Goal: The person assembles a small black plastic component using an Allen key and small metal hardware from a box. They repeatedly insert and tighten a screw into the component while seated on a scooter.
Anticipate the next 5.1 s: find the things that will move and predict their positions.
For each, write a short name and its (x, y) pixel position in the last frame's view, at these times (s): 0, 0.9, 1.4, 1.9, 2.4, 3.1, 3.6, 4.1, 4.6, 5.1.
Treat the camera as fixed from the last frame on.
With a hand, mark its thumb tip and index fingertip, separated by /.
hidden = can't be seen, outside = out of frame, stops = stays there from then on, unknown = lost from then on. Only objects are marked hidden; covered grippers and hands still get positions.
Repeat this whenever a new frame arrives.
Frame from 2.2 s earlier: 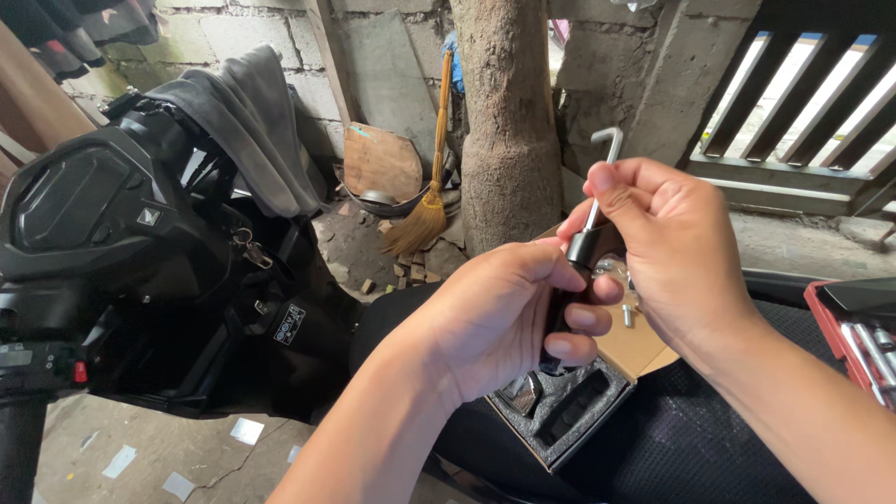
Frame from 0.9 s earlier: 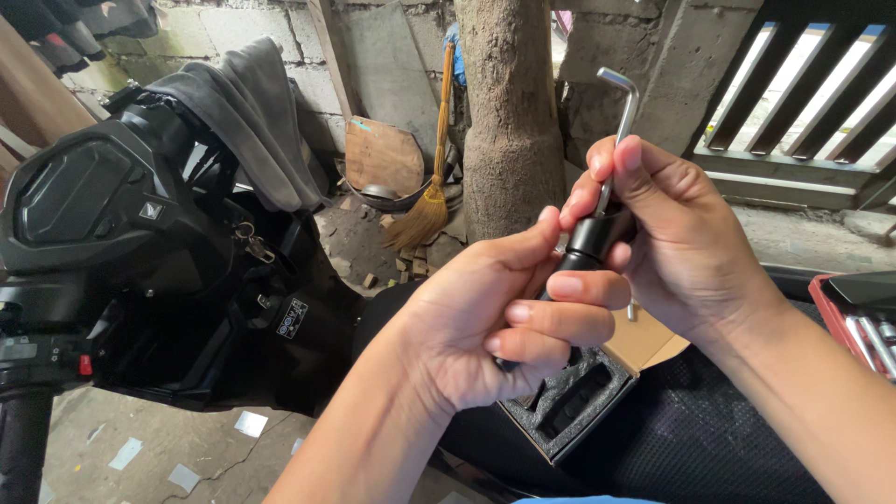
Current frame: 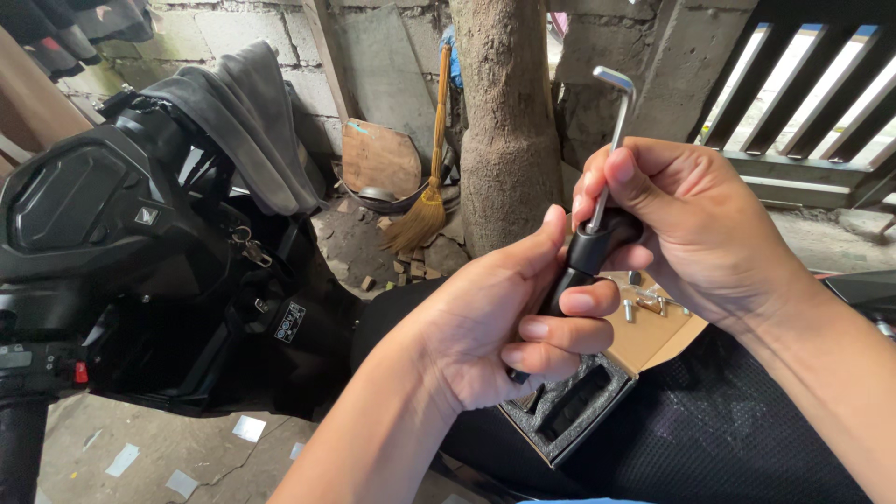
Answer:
black mirror stem: (571, 283) (572, 278) (572, 278) (537, 292) (440, 328) (145, 476) outside outside outside outside
silver Allen key: (616, 140) (636, 155) (642, 144) (604, 169) (503, 196) (239, 334) (139, 347) outside outside outside
left hand: (550, 203)/(622, 265) (577, 216)/(601, 274) (578, 209)/(603, 271) (539, 229)/(568, 288) (439, 263)/(468, 326) (153, 397)/(171, 476) (26, 466)/outside outside outside outside
right hand: (624, 156)/(594, 197) (623, 170)/(618, 183) (648, 146)/(625, 164) (609, 175)/(571, 181) (493, 217)/(480, 209) (207, 373)/(207, 327) (111, 365)/(142, 372) outside outside outside

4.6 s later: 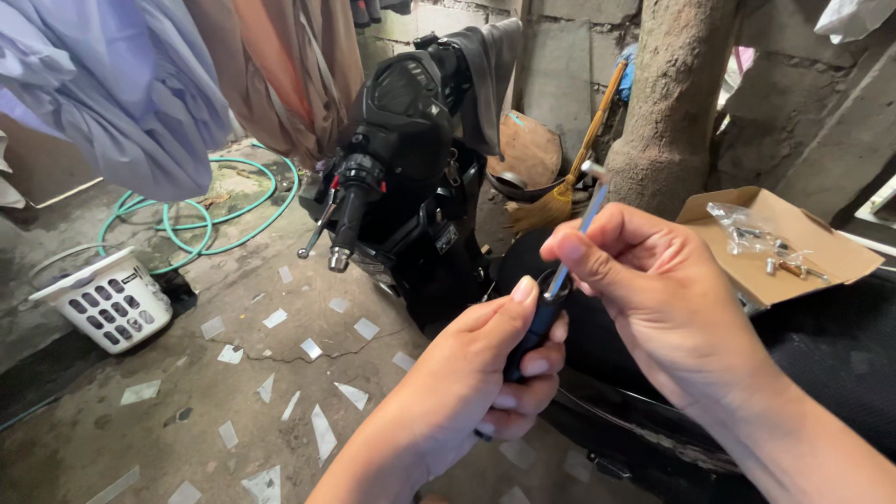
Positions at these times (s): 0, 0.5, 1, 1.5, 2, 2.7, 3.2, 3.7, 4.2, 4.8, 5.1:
black mirror stem: (531, 336) (337, 241) (216, 172) (292, 156) (366, 124) (363, 113) (356, 153) (366, 147) (380, 105) (369, 67) (359, 57)
silver Allen key: (585, 224) (384, 144) (259, 90) (334, 87) (419, 74) (407, 82) (399, 124) (409, 128) (415, 66) (428, 21) outside
left hand: (525, 285)/(550, 338) (339, 192)/(354, 243) (216, 123)/(234, 173) (292, 120)/(303, 161) (375, 100)/(375, 132) (382, 91)/(364, 118) (379, 132)/(355, 158) (387, 129)/(366, 153) (396, 82)/(383, 110) (388, 40)/(377, 61) (376, 31)/(370, 46)
right hand: (576, 244)/(567, 255) (375, 166)/(379, 178) (250, 88)/(254, 103) (319, 92)/(328, 77) (402, 86)/(407, 99) (394, 86)/(401, 98) (380, 131)/(409, 127) (399, 125)/(410, 139) (403, 70)/(421, 72) (424, 18)/(432, 26) outside/(411, 18)

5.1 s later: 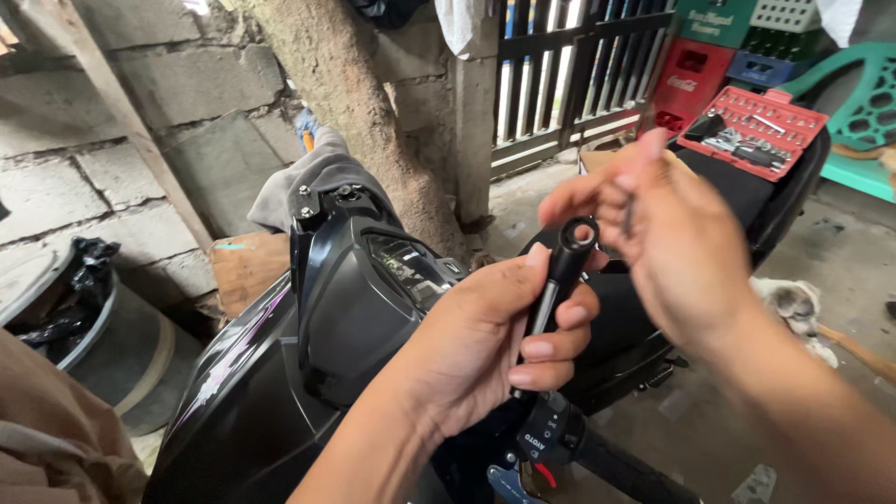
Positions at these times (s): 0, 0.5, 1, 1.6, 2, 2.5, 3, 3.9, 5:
black mirror stem: (547, 301) (577, 273) (586, 275) (536, 277) (549, 261) (552, 272) (553, 272) (554, 261) (549, 218)
silver Allen key: (637, 161) (649, 120) (650, 119) (644, 171) (586, 205) (583, 235) (579, 243) (571, 237) (636, 277)
left hand: (543, 247)/(600, 267) (571, 247)/(599, 286) (587, 239)/(629, 286) (527, 233)/(572, 256) (528, 222)/(569, 275) (537, 237)/(576, 288) (539, 248)/(560, 307) (552, 198)/(570, 267) (580, 219)/(540, 217)
right hand: (656, 127)/(602, 191) (618, 134)/(609, 172) (596, 130)/(615, 137) (665, 169)/(619, 217) (615, 214)/(617, 249) (610, 243)/(605, 263) (586, 255)/(629, 298) (586, 238)/(592, 275) (608, 232)/(589, 266)

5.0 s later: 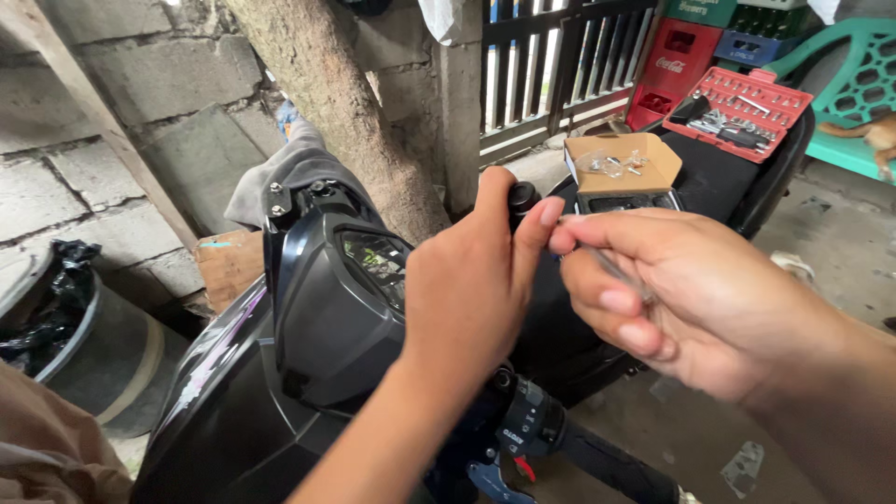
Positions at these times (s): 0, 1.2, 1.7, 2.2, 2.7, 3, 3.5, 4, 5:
black mirror stem: (519, 207) (522, 253) (518, 248) (488, 262) (523, 287) (503, 326) (509, 322) (509, 345) (535, 280)
silver Allen key: (610, 267) (537, 248) (563, 310) (660, 218) (550, 250) (542, 272) stops
left hand: (551, 208)/(511, 206) (490, 193)/(524, 284) (495, 197)/(506, 244) (469, 211)/(502, 276) (525, 230)/(534, 300) (534, 253)/(525, 307) (540, 258)/(529, 315) (562, 278)/(530, 311) (510, 241)/(535, 317)
right hand: (581, 221)/(562, 257) (548, 247)/(551, 278) (544, 259)/(541, 309) (615, 149)/(601, 200) (571, 253)/(579, 294) (567, 280)/(582, 305) (562, 282)/(568, 288) (568, 279)/(573, 279) (553, 275)/(570, 294)

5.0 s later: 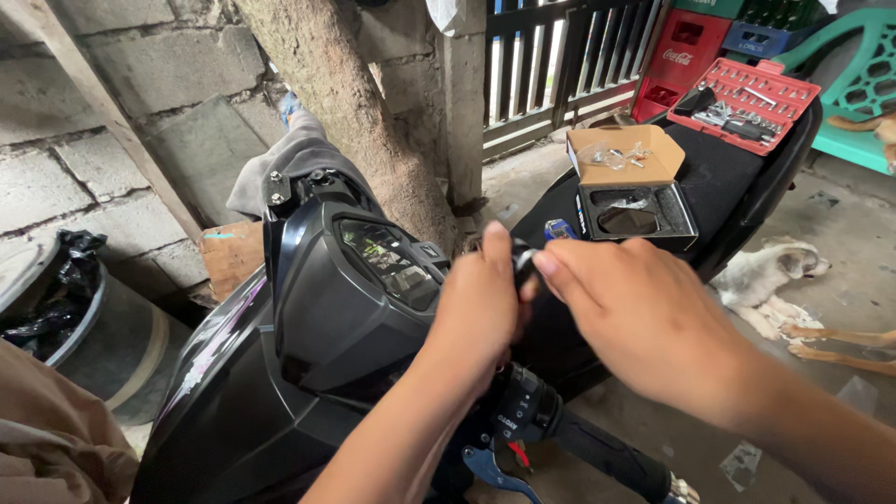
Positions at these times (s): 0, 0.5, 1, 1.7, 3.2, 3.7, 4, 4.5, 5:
black mirror stem: (521, 269) (493, 321) (535, 318) (512, 433) (555, 398) (616, 310) (635, 284) (634, 275) (674, 264)
silver Allen key: (528, 258) (528, 240) (546, 188) (555, 381) (605, 352) (642, 274) (620, 234) hidden hidden
left hand: (496, 229)/(521, 305) (494, 238)/(536, 285) (542, 247)/(581, 286) (512, 405)/(482, 429) (547, 355)/(484, 310) (615, 276)/(576, 254) (626, 252)/(591, 246) (624, 247)/(589, 247) (662, 234)/(624, 235)
right hand: (535, 262)/(554, 281) (549, 235)/(555, 273) (521, 198)/(530, 225) (529, 418)/(553, 416) (579, 364)/(589, 372) (633, 260)/(627, 288) (626, 240)/(616, 248) (611, 202)/(601, 203) (616, 180)/(612, 171)

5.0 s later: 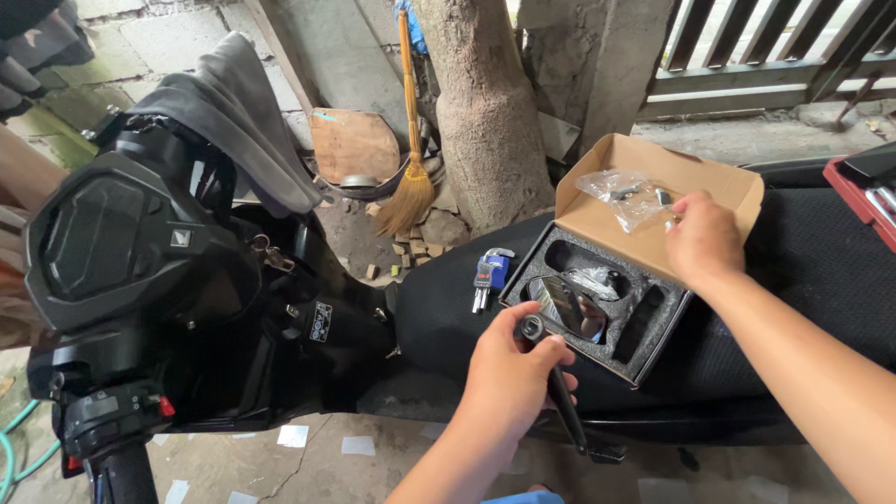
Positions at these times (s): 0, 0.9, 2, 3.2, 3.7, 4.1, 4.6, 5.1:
black mirror stem: (557, 388) (444, 329) (61, 368) (127, 324) (492, 290) (624, 269) (651, 244) (652, 261)
silver bolt: (672, 223) (523, 206) (12, 399) (126, 358) (519, 311) (697, 268) (715, 259) (715, 259)
left hand: (560, 341)/(540, 309) (447, 281)/(429, 246) (96, 387)/(64, 364) (163, 361)/(132, 330) (514, 314)/(497, 306) (633, 282)/(619, 269) (645, 223)/(628, 206) (650, 239)/(635, 226)
right hand: (669, 225)/(673, 209) (588, 191)/(574, 187) (93, 379)/(101, 353) (170, 338)/(177, 320) (530, 305)/(527, 297) (703, 261)/(707, 254) (688, 201)/(693, 199) (661, 236)/(655, 225)

